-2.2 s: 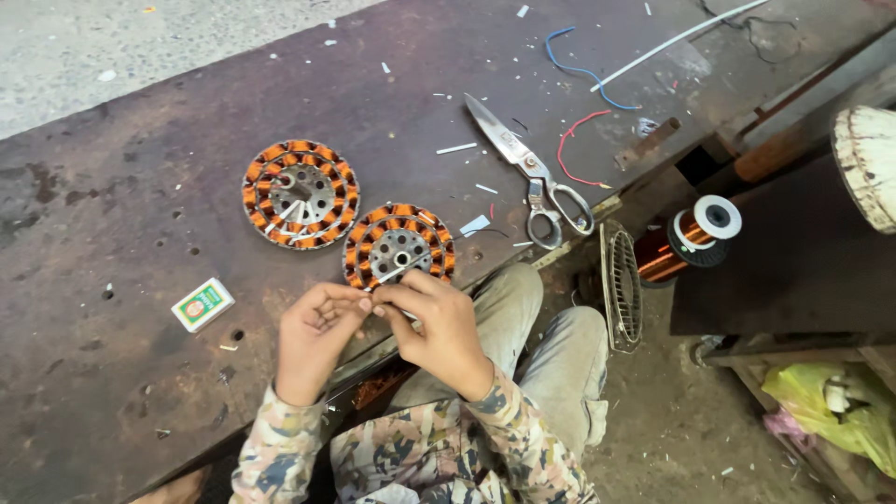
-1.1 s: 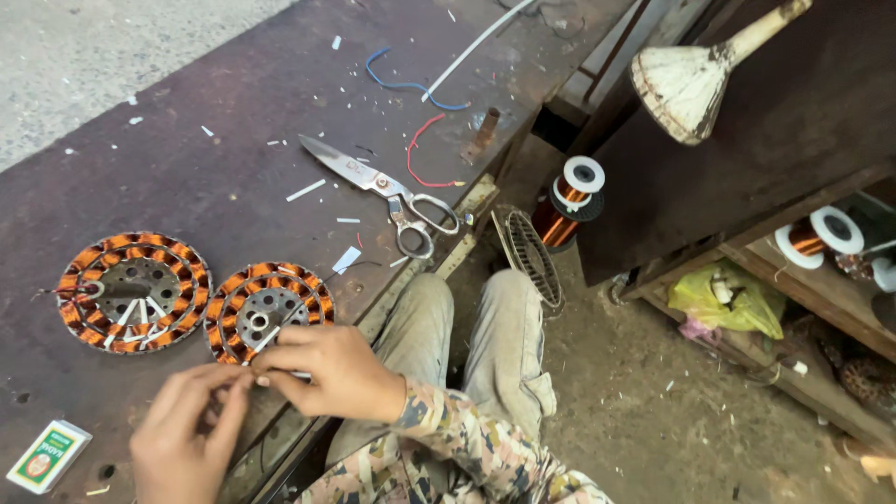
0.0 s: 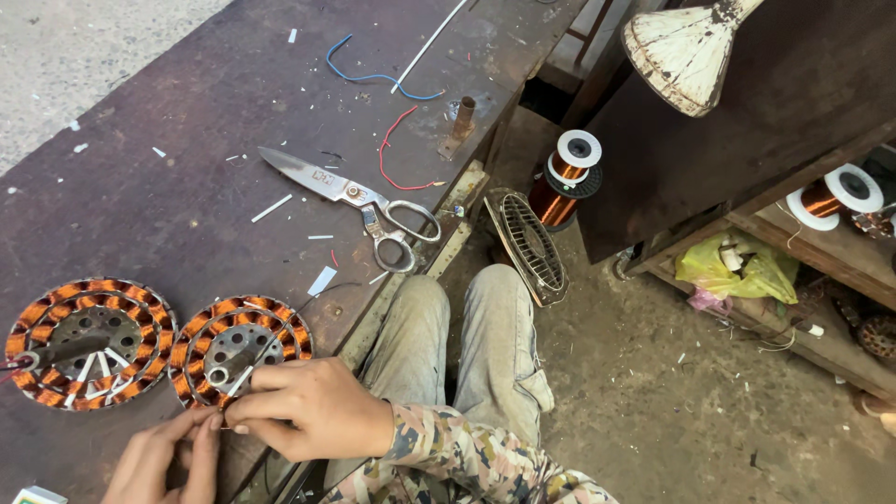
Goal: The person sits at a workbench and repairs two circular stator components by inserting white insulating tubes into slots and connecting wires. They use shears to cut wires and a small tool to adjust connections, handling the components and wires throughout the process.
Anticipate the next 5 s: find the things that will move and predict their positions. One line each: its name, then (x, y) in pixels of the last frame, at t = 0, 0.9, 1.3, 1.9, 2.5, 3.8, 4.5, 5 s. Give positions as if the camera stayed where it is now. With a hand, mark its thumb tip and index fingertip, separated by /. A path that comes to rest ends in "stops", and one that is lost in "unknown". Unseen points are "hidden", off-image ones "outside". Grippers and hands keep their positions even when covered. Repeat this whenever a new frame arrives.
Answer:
thin black lead wire: (266, 473) hidden hidden hidden hidden outside outside outside
left hand: (217, 424)/(204, 413) (201, 458)/(187, 446) (148, 470)/(129, 468) (137, 458)/(123, 451) (180, 471)/(166, 465) (170, 462)/(154, 460) (186, 476)/(167, 468) (184, 484)/(165, 480)
right hand: (247, 420)/(237, 422) (199, 430)/(177, 419) (172, 454)/(162, 446) (186, 452)/(169, 446) (190, 433)/(170, 428) (200, 438)/(182, 436) (207, 448)/(185, 438) (203, 453)/(181, 447)

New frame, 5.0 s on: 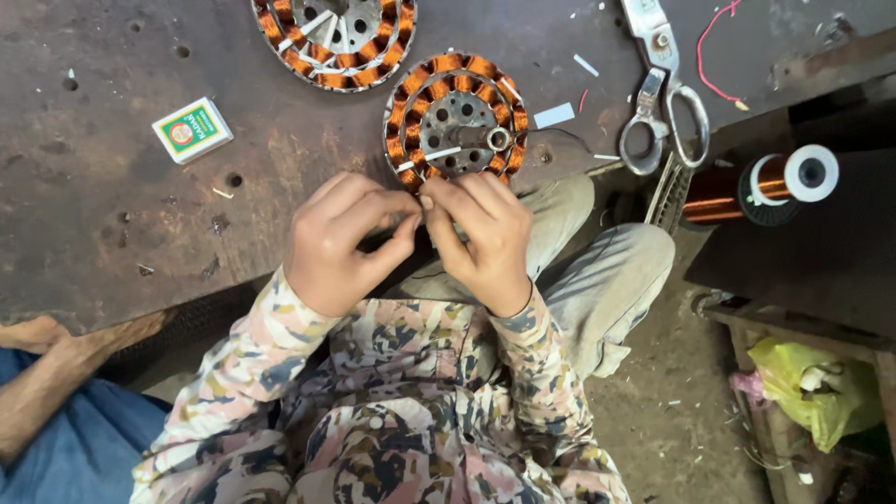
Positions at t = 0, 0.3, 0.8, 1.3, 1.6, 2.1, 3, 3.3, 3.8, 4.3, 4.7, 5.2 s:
large metal shears: (659, 42) (659, 42) (659, 42) (659, 42) (659, 42) (659, 42) (659, 42) (659, 42) (659, 42) (652, 44) (647, 62) (601, 241)
white insulating tube: hidden hidden hidden hidden hidden hidden hidden hidden (428, 229) (437, 211) stops
thin black lead wire: (427, 274) hidden hidden hidden hidden (444, 284) (450, 283) (453, 275) (456, 262) (460, 248) stops
left hand: (413, 217)/(408, 203) (404, 194)/(400, 182) (412, 207)/(407, 196) (413, 214)/(407, 202) (410, 198)/(403, 185) (414, 220)/(411, 209) (417, 221)/(414, 210) (407, 211)/(404, 188) (400, 203)/(397, 192) (399, 199)/(395, 190) (395, 192)/(390, 181) (401, 190)/(399, 178)
right hand: (432, 203)/(430, 186) (433, 202)/(431, 189) (434, 201)/(433, 187) (436, 201)/(434, 188) (436, 204)/(433, 189) (436, 204)/(435, 191) (440, 207)/(436, 193) (439, 210)/(435, 192) (457, 206)/(461, 187) (613, 141)/(649, 116) (617, 155)/(647, 132) (551, 289)/(550, 291)

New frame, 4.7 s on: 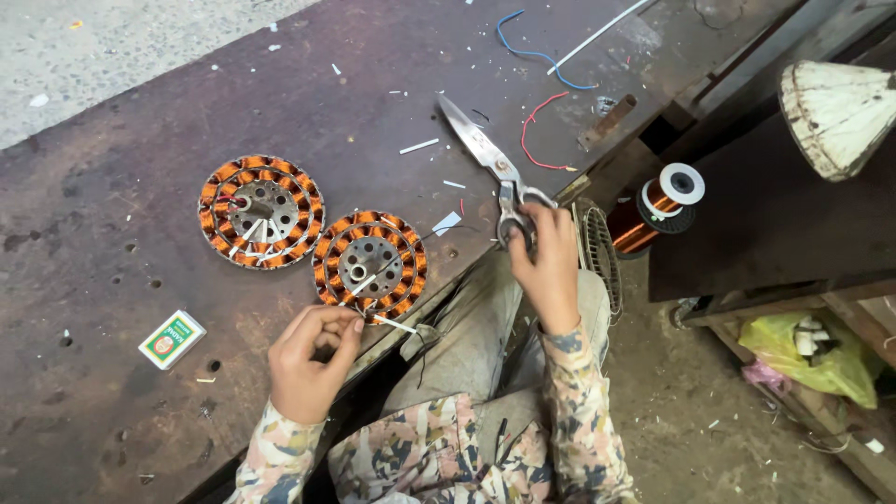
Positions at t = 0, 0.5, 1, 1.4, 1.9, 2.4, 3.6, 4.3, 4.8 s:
large metal shears: (503, 167) (539, 297) (481, 437) (463, 421) (458, 409) (513, 267) (500, 162) stops
white insulating tube: (396, 325) (396, 325) (396, 325) (396, 325) (396, 325) (396, 325) (407, 333) (419, 326) (409, 333)
thin black lead wire: (424, 353) (424, 353) hidden hidden hidden hidden (432, 343) (457, 343) (450, 353)
left hand: (357, 325)/(350, 317) (362, 321)/(356, 312) (358, 338)/(353, 327) (351, 341)/(347, 328) (349, 344)/(343, 333) (357, 334)/(346, 319) (341, 321)/(362, 307) (361, 328)/(367, 312) (365, 327)/(367, 314)
right hand: (513, 231)/(524, 209) (519, 353)/(522, 357) (502, 501)/(520, 478) (477, 495)/(500, 468) (470, 480)/(503, 452) (494, 385)/(501, 363) (413, 340)/(415, 329) (411, 327)/(413, 319) (403, 335)/(404, 324)

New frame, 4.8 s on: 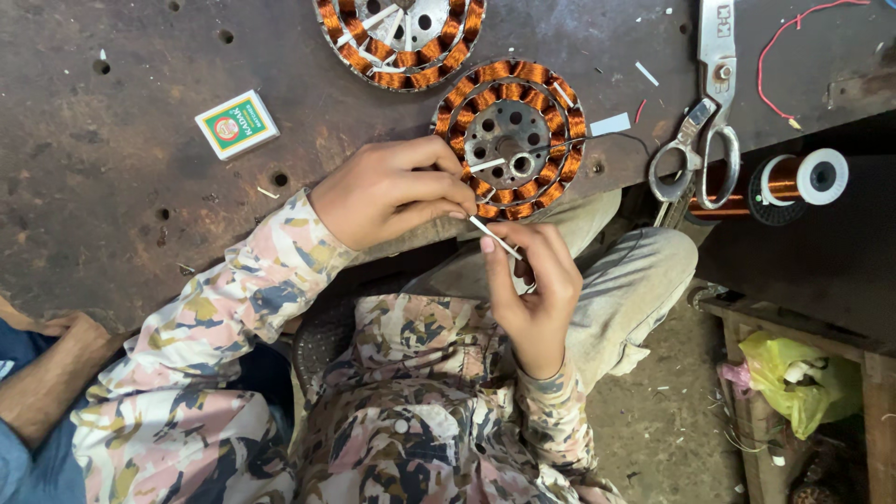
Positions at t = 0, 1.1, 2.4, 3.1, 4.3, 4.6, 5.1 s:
white insulating tube: (494, 237) (492, 231) (496, 219) (480, 221) (485, 216) (488, 212) (480, 219)
thin black lead wire: (526, 276) (531, 274) (527, 265) (470, 277) (482, 264) (483, 260) (473, 260)
left hand: (458, 215)/(467, 202) (449, 207)/(466, 190) (459, 223)/(482, 188) (466, 220)/(486, 189) (469, 219)/(492, 180) (469, 219)/(491, 180) (470, 202)/(481, 164)
right hand: (491, 240)/(498, 229) (487, 245)/(523, 219) (512, 245)/(525, 238) (494, 296)/(491, 268) (469, 280)/(481, 273) (471, 267)/(483, 260) (478, 252)/(482, 239)

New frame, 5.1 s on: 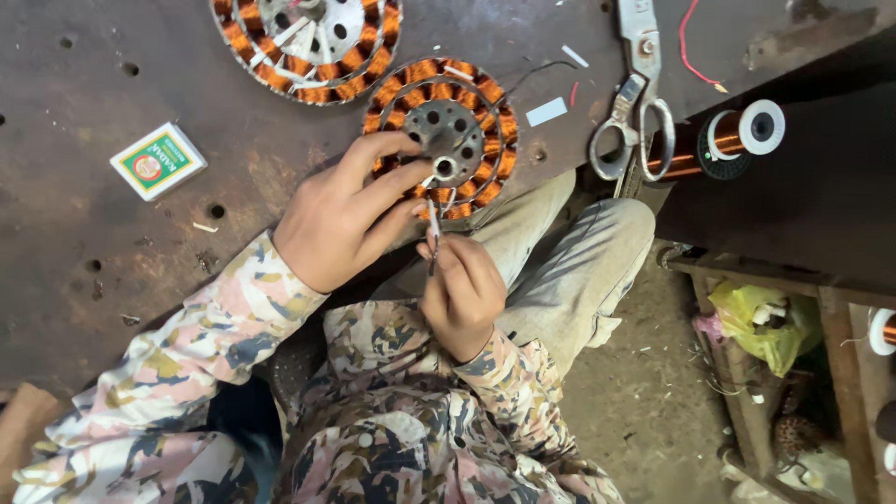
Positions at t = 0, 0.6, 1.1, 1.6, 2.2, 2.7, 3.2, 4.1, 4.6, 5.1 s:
copper-wound stator with black leads: (440, 139) (418, 140) (424, 138) (418, 129) (421, 126) (432, 134) (432, 130) (451, 132) (457, 133) (470, 138)
white insulating tube: (433, 220) (410, 212) hidden hidden hidden (444, 216) (451, 223) (446, 235) (458, 223) (438, 185)
thin black lead wire: (431, 262) (401, 241) (426, 245) (395, 299) (389, 298) (447, 248) (463, 253) (466, 211) (467, 188) (543, 147)
left hand: (417, 206)/(420, 168) (399, 199)/(422, 171) (385, 201)/(430, 173) (387, 185)/(411, 170) (396, 179)/(416, 166) (437, 183)/(428, 167) (449, 174)/(426, 173) (455, 173)/(444, 166) (420, 251)/(466, 225) (432, 218)/(416, 200)
right hand: (436, 253)/(437, 240) (417, 254)/(416, 228) (426, 253)/(436, 248) (450, 260)/(457, 256) (421, 252)/(435, 258) (440, 244)/(451, 237) (453, 251)/(464, 247) (462, 184)/(462, 168) (469, 176)/(479, 168) (538, 162)/(526, 165)

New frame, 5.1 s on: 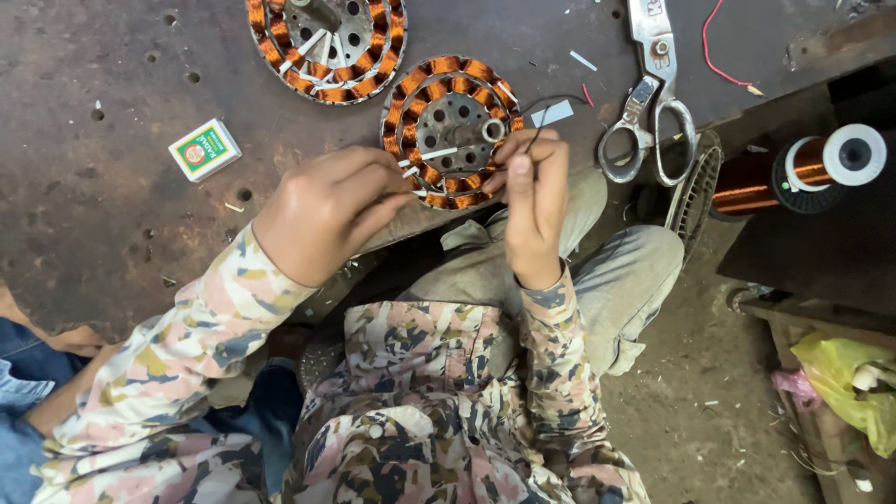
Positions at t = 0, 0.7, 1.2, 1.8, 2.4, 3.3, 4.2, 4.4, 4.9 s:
white insulating tube: (410, 172) (418, 185) (405, 165) hidden hidden (430, 176) (444, 158) (438, 161) (437, 152)
thin black lead wire: (529, 143) (530, 142) (521, 146) (515, 146) (553, 141) (542, 151) (491, 40) (495, 38) (503, 52)
left hand: (404, 205)/(389, 186) (399, 196)/(398, 180) (401, 192)/(392, 182) (383, 199)/(397, 182) (390, 203)/(401, 181) (403, 195)/(402, 180) (435, 177)/(421, 169) (438, 177)/(417, 172) (430, 163)/(413, 157)
right hand: (522, 157)/(514, 162) (523, 164)/(517, 172) (514, 164)/(512, 173) (511, 164)/(511, 170) (548, 153)/(538, 155) (568, 141)/(553, 148) (500, 87)/(485, 62) (496, 96)/(485, 67) (497, 104)/(492, 72)

